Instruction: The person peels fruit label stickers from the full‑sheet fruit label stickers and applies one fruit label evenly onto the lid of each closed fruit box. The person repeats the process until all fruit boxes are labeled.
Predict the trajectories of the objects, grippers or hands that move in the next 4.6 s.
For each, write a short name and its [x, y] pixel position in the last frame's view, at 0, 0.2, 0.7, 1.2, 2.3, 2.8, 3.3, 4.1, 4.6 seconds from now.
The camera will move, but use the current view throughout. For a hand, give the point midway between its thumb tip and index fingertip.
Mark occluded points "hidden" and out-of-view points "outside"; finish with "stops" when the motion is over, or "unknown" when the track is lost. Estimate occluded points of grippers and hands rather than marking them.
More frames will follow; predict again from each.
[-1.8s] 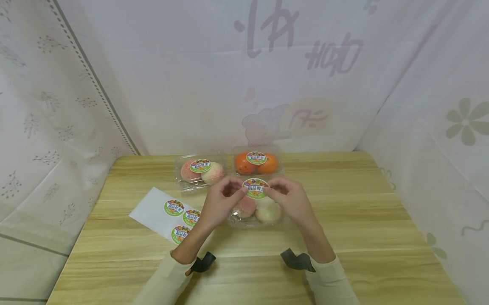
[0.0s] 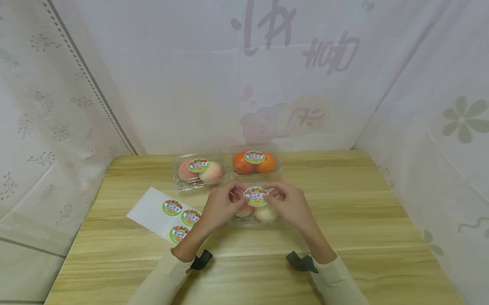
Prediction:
left hand: [254, 197] [254, 199] [255, 199] [254, 199] [255, 199] [256, 200] [254, 201] [241, 201] [239, 210]
right hand: [272, 194] [271, 195] [270, 196] [270, 197] [264, 201] [267, 202] [270, 202] [287, 203] [289, 211]

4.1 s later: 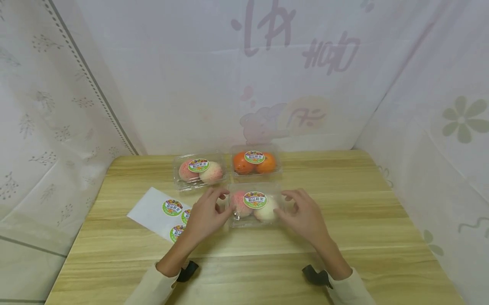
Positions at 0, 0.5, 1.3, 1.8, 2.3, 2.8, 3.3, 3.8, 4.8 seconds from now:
round fruit label sticker: [255, 200] [255, 200] [257, 199] [268, 198] [282, 198] [294, 199] [305, 197] [311, 190] [315, 173]
clear plastic box of peaches: [254, 207] [255, 206] [257, 205] [267, 204] [281, 204] [292, 204] [303, 203] [309, 196] [313, 179]
left hand: [241, 201] [240, 210] [243, 211] [254, 207] [269, 207] [280, 207] [291, 203] [297, 195] [301, 178]
right hand: [287, 203] [289, 211] [289, 212] [300, 213] [315, 214] [327, 216] [336, 214] [341, 207] [344, 187]

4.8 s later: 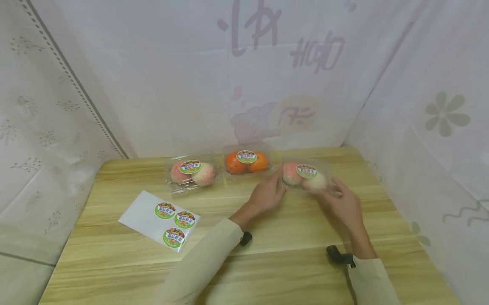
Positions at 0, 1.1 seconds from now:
right hand: [335, 183] [336, 173]

